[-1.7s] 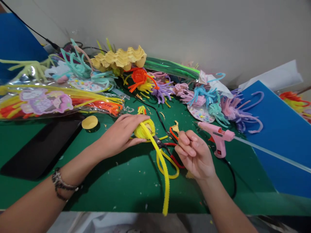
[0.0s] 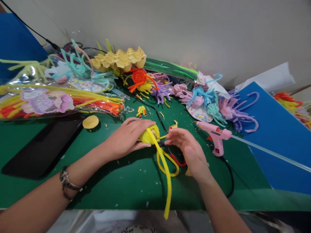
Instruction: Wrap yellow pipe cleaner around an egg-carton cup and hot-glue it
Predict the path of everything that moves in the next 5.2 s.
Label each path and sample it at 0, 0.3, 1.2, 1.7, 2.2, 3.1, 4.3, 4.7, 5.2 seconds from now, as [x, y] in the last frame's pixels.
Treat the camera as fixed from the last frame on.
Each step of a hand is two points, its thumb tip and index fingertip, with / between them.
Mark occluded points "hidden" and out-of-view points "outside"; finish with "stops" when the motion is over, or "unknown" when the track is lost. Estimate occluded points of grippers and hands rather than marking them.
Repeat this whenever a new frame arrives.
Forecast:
egg-carton cup wrapped in yellow pipe cleaner: [150, 134] [149, 130] [153, 140] [152, 143] [153, 145] [149, 128] [153, 132] stops
pink hot glue gun: [215, 134] [215, 134] [215, 134] [215, 134] [215, 134] [241, 136] [197, 135] [198, 136] [198, 139]
left hand: [152, 145]/[155, 124] [151, 140]/[155, 122] [153, 146]/[159, 128] [154, 154]/[163, 132] [154, 153]/[161, 133] [149, 133]/[151, 116] [153, 140]/[157, 122] [152, 140]/[158, 120] [152, 139]/[156, 120]
right hand: [183, 149]/[171, 134] [163, 160]/[157, 145] [166, 147]/[160, 139] [158, 150]/[153, 146] [162, 153]/[158, 149] [223, 140]/[227, 144] [189, 143]/[192, 139] [193, 144]/[194, 139] [195, 146]/[197, 146]

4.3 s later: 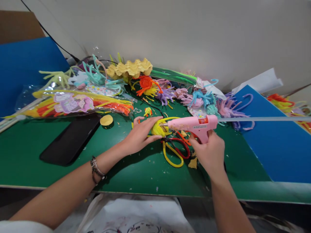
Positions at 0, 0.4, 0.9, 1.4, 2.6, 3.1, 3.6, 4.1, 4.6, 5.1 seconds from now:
pink hot glue gun: [197, 126] [198, 126] [197, 128] [198, 129] [236, 138] [230, 136] stops
left hand: [160, 134]/[163, 119] [160, 133]/[164, 117] [160, 133]/[162, 117] [160, 133]/[161, 117] [159, 132]/[160, 118] [160, 134]/[162, 120] [162, 137]/[166, 126] [160, 134]/[164, 121] [160, 134]/[164, 119] [160, 132]/[160, 117]
right hand: [191, 134]/[194, 132] [194, 135]/[195, 133] [196, 137]/[198, 138] [197, 138]/[199, 139] [227, 141]/[230, 139] [223, 149]/[226, 152] [174, 131]/[170, 127] [175, 131]/[171, 135] [171, 133]/[168, 136] [168, 134]/[165, 138]

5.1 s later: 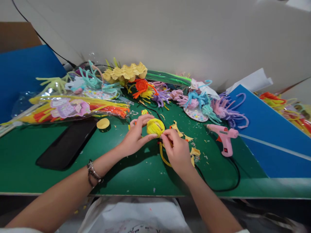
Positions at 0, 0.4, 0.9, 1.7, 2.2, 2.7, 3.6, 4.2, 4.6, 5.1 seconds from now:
egg-carton cup wrapped in yellow pipe cleaner: [155, 128] [155, 128] [156, 127] [157, 129] [155, 132] [152, 144] [147, 149] [128, 157] [129, 156] [139, 158]
yellow pipe cleaner: hidden [130, 130] [130, 130] [130, 130] [130, 130] [130, 130] [130, 130] [132, 135] [184, 99] [150, 151]
left hand: [156, 133]/[155, 118] [157, 133]/[157, 120] [157, 124]/[161, 124] [151, 124]/[159, 126] [148, 128]/[160, 129] [138, 144]/[150, 145] [151, 154]/[152, 126] [126, 154]/[134, 138] [130, 145]/[138, 141] [148, 142]/[148, 149]
right hand: [163, 135]/[161, 138] [162, 134]/[161, 140] [164, 135]/[160, 131] [154, 138]/[161, 125] [152, 140]/[158, 128] [146, 149]/[150, 137] [140, 158]/[138, 147] [136, 140]/[134, 140] [180, 92]/[170, 89] [155, 148]/[151, 147]

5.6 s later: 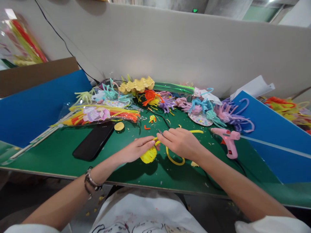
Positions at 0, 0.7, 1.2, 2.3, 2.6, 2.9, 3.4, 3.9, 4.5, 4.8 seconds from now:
egg-carton cup wrapped in yellow pipe cleaner: [148, 154] [150, 150] [148, 156] [152, 134] [149, 162] [152, 150] [150, 158] [152, 157] [148, 132] [149, 158]
yellow pipe cleaner: [190, 132] [164, 145] [203, 131] [188, 169] [210, 137] [201, 135] [211, 130] [170, 136] [188, 168] [203, 130]
left hand: [157, 141]/[158, 149] [159, 144]/[156, 152] [163, 146]/[161, 156] [156, 138]/[158, 147] [168, 146]/[160, 154] [159, 141]/[158, 151] [165, 141]/[157, 149] [165, 142]/[159, 152] [158, 138]/[162, 143] [164, 141]/[158, 147]
right hand: [163, 138]/[161, 138] [164, 141]/[164, 156] [170, 145]/[165, 143] [172, 141]/[180, 161] [172, 148]/[164, 145] [170, 142]/[175, 154] [174, 140]/[170, 140] [172, 139]/[170, 144] [166, 139]/[171, 154] [168, 144]/[166, 146]

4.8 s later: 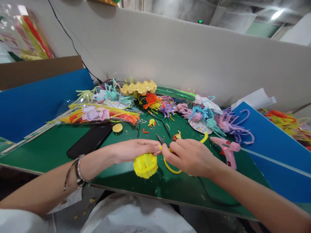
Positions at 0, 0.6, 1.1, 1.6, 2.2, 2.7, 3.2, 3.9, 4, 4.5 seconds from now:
egg-carton cup wrapped in yellow pipe cleaner: [145, 165] [147, 158] [149, 134] [146, 165] [144, 171] [148, 156] [146, 161] [148, 135] [153, 150] [143, 136]
yellow pipe cleaner: [203, 140] [206, 189] [213, 171] [220, 153] [213, 138] [174, 144] [220, 151] [191, 180] [172, 141] [184, 183]
left hand: [163, 148]/[155, 154] [157, 149]/[153, 157] [158, 145]/[157, 154] [162, 151]/[155, 159] [163, 156]/[157, 163] [161, 146]/[157, 156] [164, 152]/[158, 159] [160, 148]/[159, 153] [163, 146]/[159, 155] [157, 150]/[157, 152]
right hand: [166, 151]/[164, 153] [164, 149]/[161, 159] [165, 148]/[172, 164] [174, 147]/[172, 151] [173, 149]/[172, 150] [172, 150]/[172, 156] [175, 152]/[173, 151] [173, 145]/[181, 160] [174, 143]/[174, 150] [170, 150]/[179, 167]

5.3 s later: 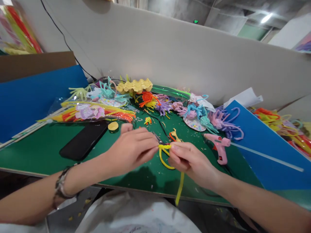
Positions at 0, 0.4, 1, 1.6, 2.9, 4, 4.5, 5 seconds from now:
egg-carton cup wrapped in yellow pipe cleaner: [142, 151] [144, 163] [147, 150] hidden [147, 151] [145, 142] [146, 141] [145, 148]
yellow pipe cleaner: [182, 181] [163, 146] [165, 145] [166, 150] [205, 146] [161, 143] [156, 153] [153, 149]
left hand: [159, 150]/[154, 158] [162, 146]/[153, 156] [158, 144]/[156, 154] [157, 145]/[157, 153] [157, 143]/[157, 152] [146, 128]/[145, 133] [140, 124]/[145, 132] [134, 130]/[151, 137]
right hand: [169, 148]/[179, 166] [170, 145]/[167, 147] [168, 147]/[173, 161] [168, 150]/[178, 165] [164, 147]/[161, 145] [157, 146]/[156, 141] [143, 162]/[153, 143] [141, 156]/[148, 138]

